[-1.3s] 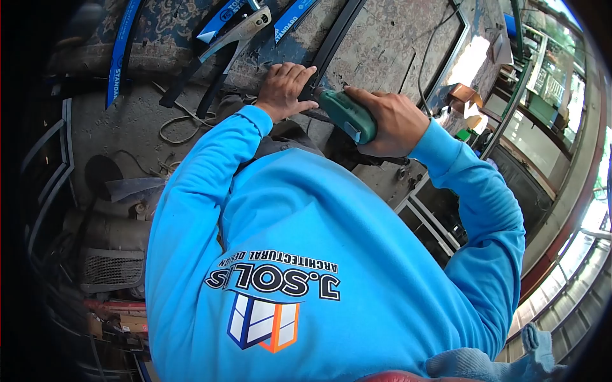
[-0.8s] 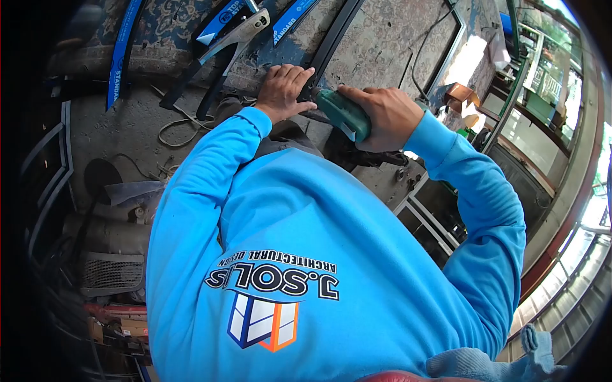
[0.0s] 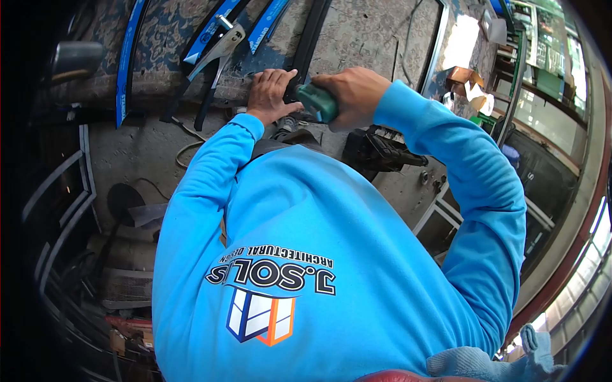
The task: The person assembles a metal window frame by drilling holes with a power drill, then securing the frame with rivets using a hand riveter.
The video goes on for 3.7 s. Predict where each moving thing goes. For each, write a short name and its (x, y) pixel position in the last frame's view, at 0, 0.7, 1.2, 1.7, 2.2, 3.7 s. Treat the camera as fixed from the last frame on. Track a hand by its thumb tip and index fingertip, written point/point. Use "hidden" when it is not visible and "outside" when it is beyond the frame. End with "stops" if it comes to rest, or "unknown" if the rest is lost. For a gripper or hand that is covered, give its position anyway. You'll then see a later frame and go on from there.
green power drill: (317, 101) (405, 72) (400, 63) stops
metal hand riveter with black grips: (215, 53) (215, 53) (203, 54) (200, 60) (222, 57) (285, 101)
left hand: (299, 106)/(297, 73) (296, 88)/(286, 61) (205, 79)/(187, 52) (206, 88)/(188, 72) (229, 86)/(217, 83) (270, 126)/(266, 111)
right hand: (338, 119)/(318, 86) (419, 110)/(421, 56) (467, 91)/(467, 87) (464, 83)/(463, 82) (484, 85)/(483, 83) (369, 95)/(365, 82)

